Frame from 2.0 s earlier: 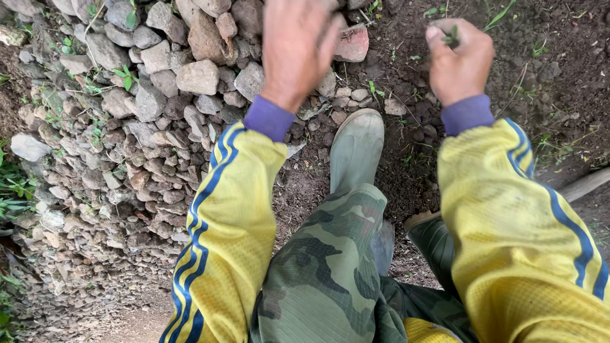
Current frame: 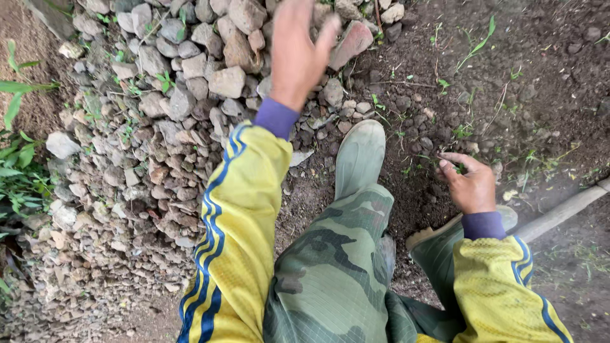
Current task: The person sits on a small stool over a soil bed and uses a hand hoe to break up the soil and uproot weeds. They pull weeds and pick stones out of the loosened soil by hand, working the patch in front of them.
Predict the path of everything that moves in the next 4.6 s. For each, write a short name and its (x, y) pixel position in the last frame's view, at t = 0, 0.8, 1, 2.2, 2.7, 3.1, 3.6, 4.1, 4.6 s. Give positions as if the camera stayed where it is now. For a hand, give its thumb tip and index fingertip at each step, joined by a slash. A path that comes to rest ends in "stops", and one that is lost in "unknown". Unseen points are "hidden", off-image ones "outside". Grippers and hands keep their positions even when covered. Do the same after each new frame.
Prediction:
hand hoe with wooden handle: (574, 206) (574, 206) (574, 206) (604, 221) (434, 100) (408, 109) (395, 114) (404, 113) (431, 79)
small dark brown stone: hidden hidden hidden hidden hidden hidden (349, 160) (346, 154) (372, 131)
left hand: (333, 15)/outside (401, 122)/(411, 100) (435, 160)/(443, 137) (339, 137)/(346, 119) (331, 158)/(315, 138) (353, 144)/(332, 127) (360, 161)/(355, 151) (360, 152)/(344, 148) (379, 139)/(368, 126)
right hand: (443, 163)/(442, 156) (420, 144)/(436, 120) (463, 161)/(474, 145) (581, 214)/outside (423, 143)/(427, 137) (417, 150)/(429, 145) (415, 151)/(423, 143) (425, 139)/(449, 132) (438, 115)/(457, 112)

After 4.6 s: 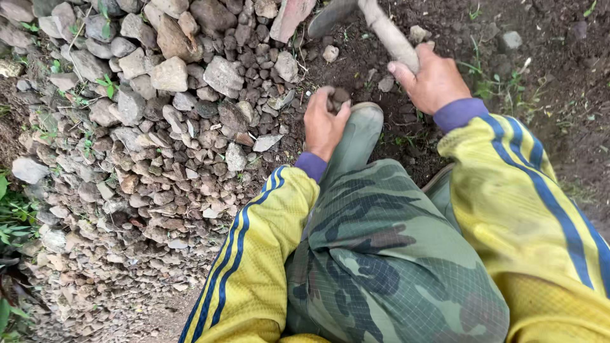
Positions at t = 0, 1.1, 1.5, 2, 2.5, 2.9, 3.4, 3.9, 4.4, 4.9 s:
hand hoe with wooden handle: (386, 30) outside (474, 11) (546, 71) (528, 68) (496, 77) (546, 62) (547, 91) outside (520, 125)
small dark brown stone: (338, 98) (335, 117) (294, 116) (119, 232) hidden hidden hidden hidden hidden hidden
left hand: (347, 105)/(333, 93) (351, 125)/(349, 107) (311, 116)/(310, 96) (102, 249)/(90, 241) outside (341, 271)/(334, 251) (367, 262)/(364, 245) (377, 255)/(373, 238) (395, 268)/(395, 252) (421, 90)/(399, 64)
right hand: (400, 69)/(421, 62) (432, 16)/(453, 15) (440, 37)/(469, 29) (493, 85)/(508, 83) (485, 78)/(478, 83) (461, 101)/(472, 103) (485, 77)/(488, 88) (490, 95)/(500, 102) (573, 64)/(557, 71) (458, 130)/(456, 134)

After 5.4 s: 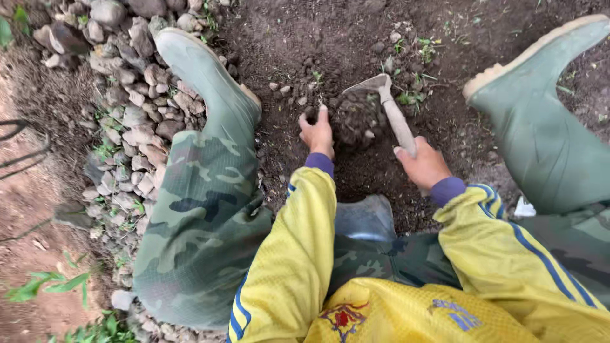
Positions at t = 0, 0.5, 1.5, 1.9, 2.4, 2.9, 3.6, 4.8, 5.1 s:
hand hoe with wooden handle: (394, 112) (369, 109) (446, 93) (492, 60) (470, 60) (470, 72) (491, 25) (488, 117) (464, 127)
left hand: (323, 97)/(296, 106) (310, 91)/(296, 98) (344, 115)/(321, 132) (340, 124)/(318, 140) (341, 120)/(317, 136) (341, 120)/(317, 134) (331, 128)/(315, 141) (347, 119)/(316, 135) (350, 119)/(319, 133)
right hand: (397, 150)/(411, 152) (382, 146)/(400, 138) (424, 113)/(423, 119) (465, 76)/(465, 79) (443, 84)/(445, 91) (442, 96)/(445, 101) (462, 33)/(464, 44) (450, 130)/(450, 136) (426, 149)/(427, 154)

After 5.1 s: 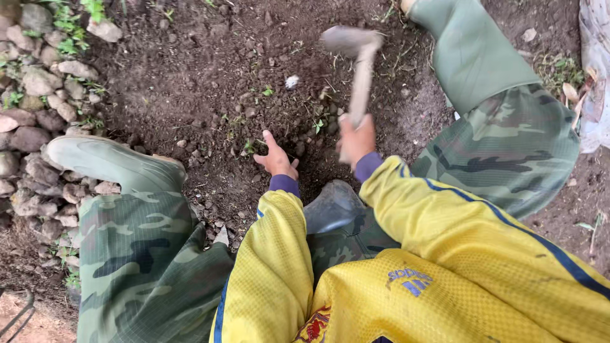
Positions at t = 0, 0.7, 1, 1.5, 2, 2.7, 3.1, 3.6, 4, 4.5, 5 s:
hand hoe with wooden handle: (362, 81) (443, 64) (355, 109) (388, 85) (373, 113) (314, 139) (330, 71) (321, 127) (340, 83) (363, 99) (363, 99)
left hand: (263, 130)/(251, 155) (272, 122)/(249, 150) (269, 121)/(249, 152) (270, 121)/(252, 152) (269, 120)/(251, 150) (264, 108)/(252, 147) (255, 128)/(239, 150) (275, 109)/(259, 127) (269, 114)/(259, 119) (264, 104)/(245, 104) (201, 181)/(161, 141)
right hand: (343, 118)/(348, 121) (408, 70)/(405, 80) (330, 140)/(334, 145) (359, 109)/(361, 116) (348, 134)/(348, 140) (311, 174)/(319, 175) (324, 105)/(332, 107) (339, 166)/(354, 157) (348, 121)/(358, 118) (315, 122)/(315, 109) (306, 115)/(309, 105)

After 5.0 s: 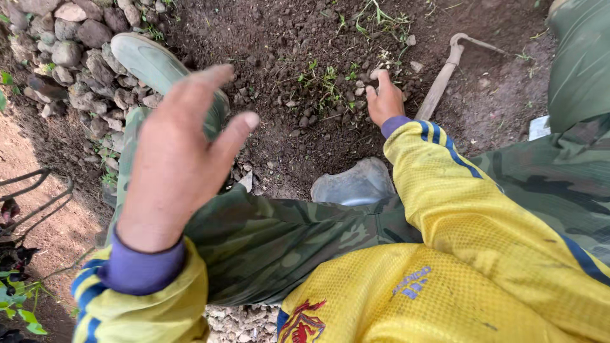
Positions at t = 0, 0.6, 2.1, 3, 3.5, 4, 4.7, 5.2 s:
handful of soil-covered stones: hidden (379, 74) (379, 97) (163, 52) hidden hidden hidden hidden
left hand: (260, 111)/(231, 56) (319, 202)/(319, 148) (352, 216)/(351, 184) (447, 135)/(448, 116) (278, 117)/(267, 115) unknown
right hand: (368, 82)/(374, 71) (372, 76)/(376, 71) (371, 83)/(370, 81) (145, 27)/(147, 27) (319, 43)/(320, 34) (347, 120)/(348, 102) (325, 122)/(332, 102) (309, 133)/(307, 115)

